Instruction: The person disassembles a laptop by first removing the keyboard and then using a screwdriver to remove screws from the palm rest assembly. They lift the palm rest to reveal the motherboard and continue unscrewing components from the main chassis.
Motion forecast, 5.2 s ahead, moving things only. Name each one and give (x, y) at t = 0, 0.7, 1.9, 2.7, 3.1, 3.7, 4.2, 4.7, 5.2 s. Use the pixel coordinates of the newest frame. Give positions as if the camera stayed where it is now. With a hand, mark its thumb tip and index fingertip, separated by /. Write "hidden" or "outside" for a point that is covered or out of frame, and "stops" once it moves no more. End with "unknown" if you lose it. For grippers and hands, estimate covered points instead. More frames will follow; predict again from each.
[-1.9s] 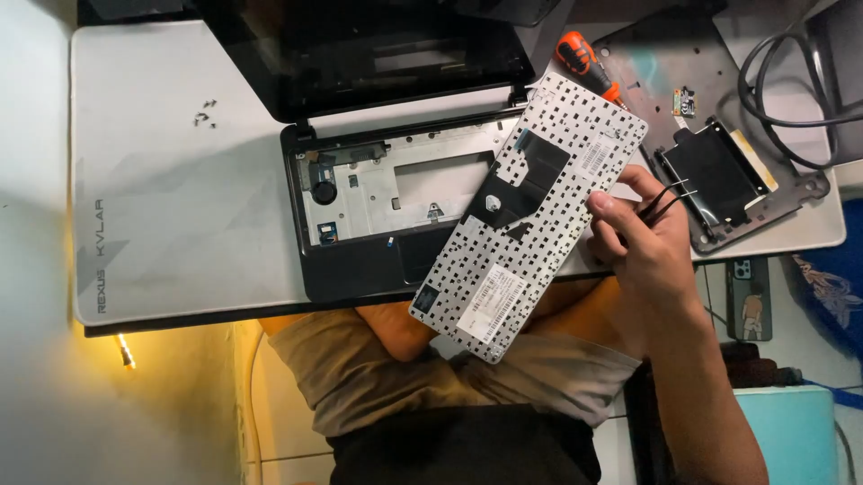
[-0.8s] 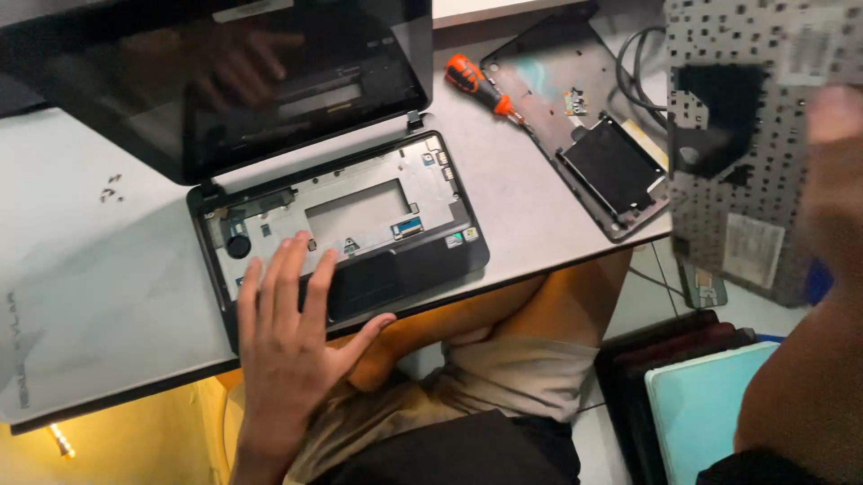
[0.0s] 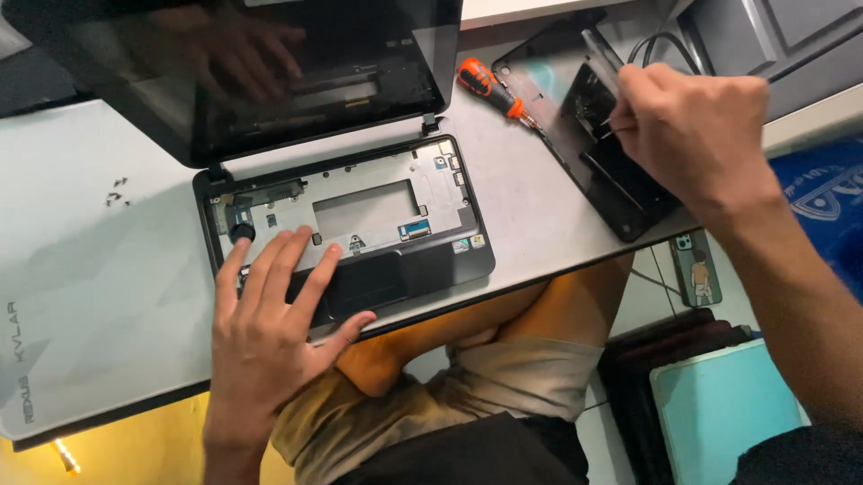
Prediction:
black laptop keyboard with silver back: (623, 101) (692, 119) (678, 82) (638, 148) (632, 153) (640, 164) (616, 159) stops
black curved tweezers: (607, 128) (690, 175) (669, 128) (556, 161) (544, 169) (524, 184) (505, 197) (401, 155) (450, 209)
black hard drive caddy: (617, 164) (617, 164) (635, 163) (516, 184) (600, 121) (612, 123) (590, 119) stops
small wireless card: (583, 103) (586, 103) (619, 148) hidden hidden (587, 126) stops
left hand: (373, 313)/(337, 249) (566, 103)/(577, 93) (595, 198)/(605, 160) (474, 187)/(500, 168) (577, 107)/(575, 99) (557, 150)/(582, 145) (334, 292)/(294, 201) (340, 310)/(287, 215) (360, 227)/(341, 197)
right hand: (617, 90)/(643, 117) (691, 117)/(682, 103) (696, 84)/(697, 104) (556, 161)/(570, 130) (644, 140)/(641, 124) (671, 150)/(666, 137) (508, 208)/(490, 185) (403, 159)/(387, 139) (444, 213)/(441, 202)

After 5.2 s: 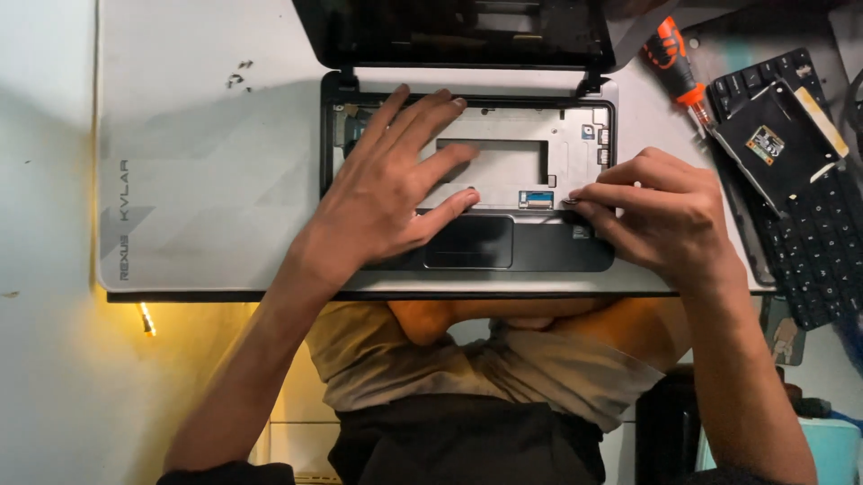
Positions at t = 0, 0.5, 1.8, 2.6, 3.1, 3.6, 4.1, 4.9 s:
black curved tweezers: (583, 202) (595, 186) (572, 203) (692, 84) (646, 93) (624, 103) (633, 97) (237, 131)
orange and black screwdriver: (680, 74) (680, 74) (680, 74) (680, 74) (680, 74) (680, 74) (680, 74) (673, 41)
left hand: (478, 194)/(469, 156) (476, 186)/(463, 158) (476, 185)/(462, 157) (545, 275)/(559, 195) (551, 271)/(547, 199) (510, 270)/(514, 181) (316, 206)/(321, 186) (170, 105)/(200, 127)
right hand: (573, 205)/(575, 191) (597, 188)/(584, 174) (584, 192)/(559, 194) (642, 70)/(649, 59) (629, 83)/(627, 80) (604, 97)/(606, 96) (628, 97)/(611, 86) (671, 53)/(677, 72)

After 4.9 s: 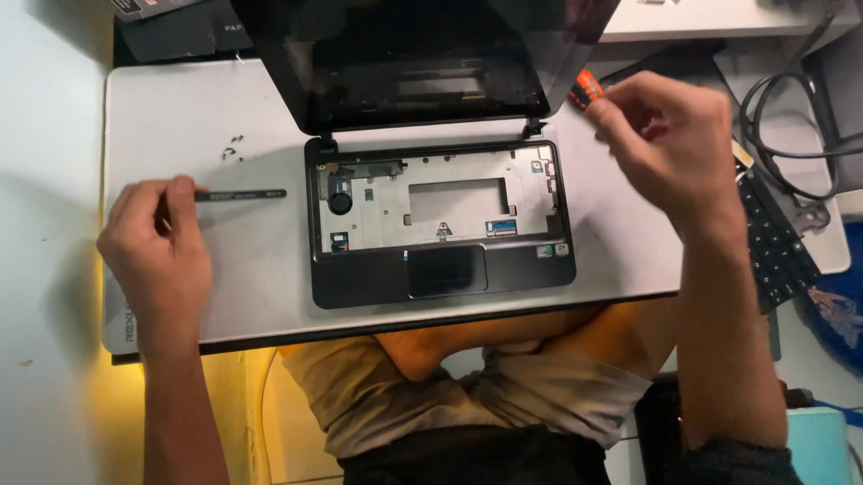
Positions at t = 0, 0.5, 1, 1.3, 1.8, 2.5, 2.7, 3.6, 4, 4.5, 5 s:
orange and black screwdriver: (588, 92) (611, 74) (585, 85) (589, 66) (546, 108) (540, 115) (541, 118) (546, 133) (537, 140) (519, 135) (517, 143)
left hand: (174, 179)/(199, 196) (414, 173)/(411, 141) (486, 273)/(474, 145) (484, 271)/(474, 148) (483, 170)/(494, 143) (492, 163)/(496, 155) (492, 164)/(498, 157) (490, 167)/(496, 158) (490, 170)/(496, 158) (488, 177)/(490, 166) (491, 179)/(492, 166)
right hand: (584, 102)/(593, 115) (606, 74)/(605, 41) (555, 72)/(583, 11) (557, 48)/(576, 48) (550, 89)/(554, 52) (546, 105)/(555, 71) (547, 108)/(558, 73) (537, 130)/(551, 94) (515, 144)/(535, 117) (509, 132)/(557, 128) (531, 151)/(513, 152)

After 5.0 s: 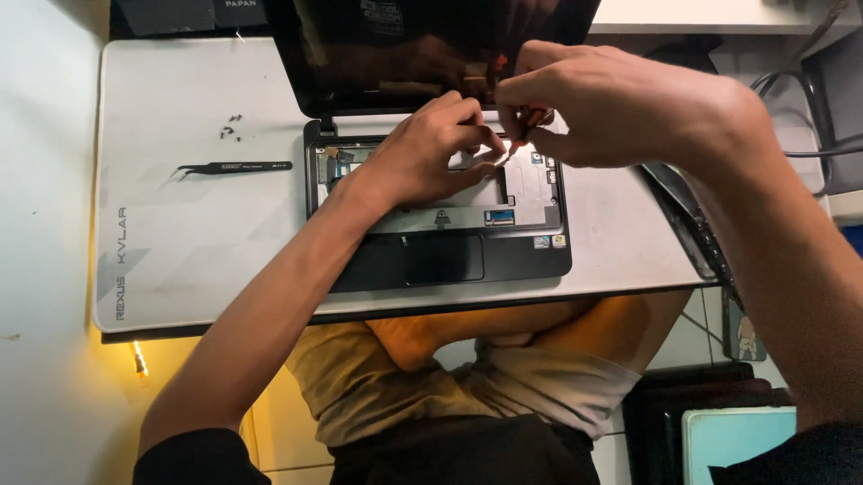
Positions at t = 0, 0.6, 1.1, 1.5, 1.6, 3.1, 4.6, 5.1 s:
orange and black screwdriver: (523, 129) (530, 123) (532, 114) (528, 118) (530, 109) (538, 106) (538, 109) (551, 107)
right hand: (536, 138)/(518, 139) (528, 103)/(544, 95) (501, 114)/(544, 89) (500, 106)/(549, 95) (515, 120)/(527, 99) (533, 108)/(558, 92) (533, 118)/(545, 86) (531, 99)/(556, 80)

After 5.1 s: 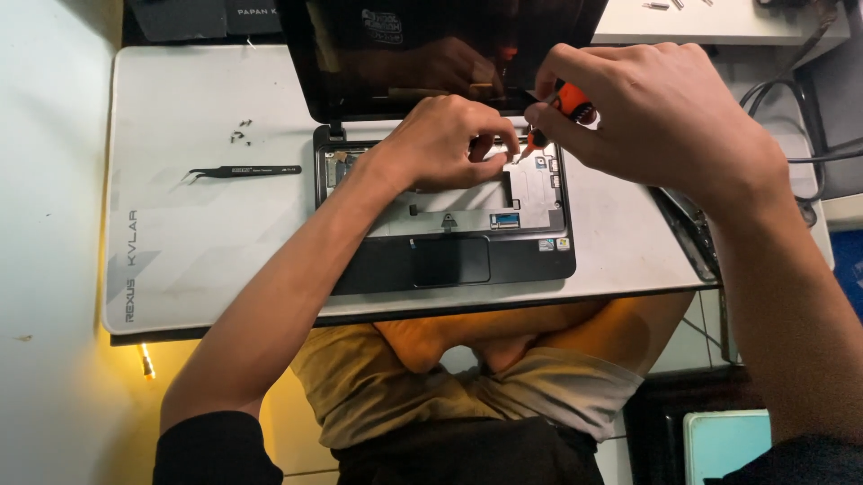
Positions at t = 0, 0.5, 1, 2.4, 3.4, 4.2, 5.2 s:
orange and black screwdriver: (556, 116) (588, 86) (414, 93) (399, 132) (362, 135) (348, 119) (363, 119)
left hand: (497, 159)/(511, 158) (416, 160)/(405, 159) (232, 125)/(229, 122) (376, 219)/(367, 174) (365, 215)/(346, 177) (361, 165)/(353, 164) (354, 147)/(358, 165)
right hand: (537, 109)/(561, 90) (592, 56)/(604, 48) (400, 86)/(414, 54) (381, 128)/(403, 106) (317, 118)/(375, 104) (333, 127)/(352, 115) (327, 157)/(365, 103)

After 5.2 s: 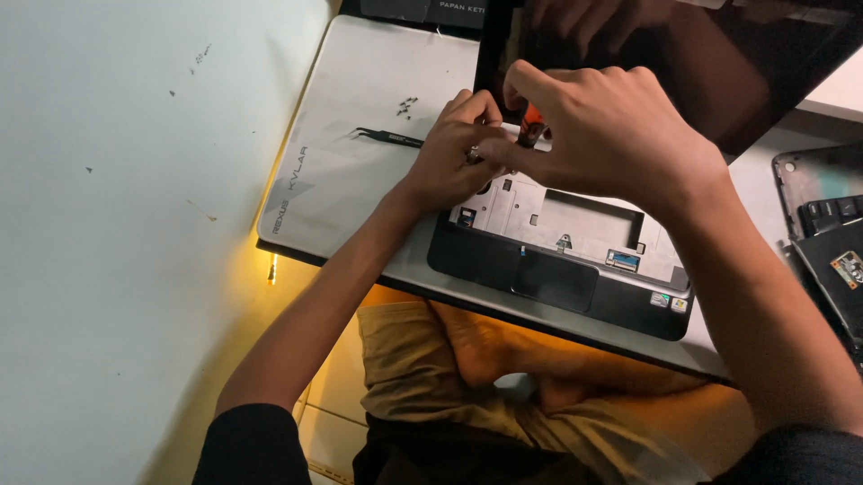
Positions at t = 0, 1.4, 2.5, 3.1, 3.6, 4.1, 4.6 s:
right hand: (487, 150)/(537, 111) (491, 155)/(522, 108) (499, 119)/(555, 114) (504, 109)/(556, 99) (523, 152)/(534, 120) (494, 133)/(551, 110) (521, 148)/(528, 121)

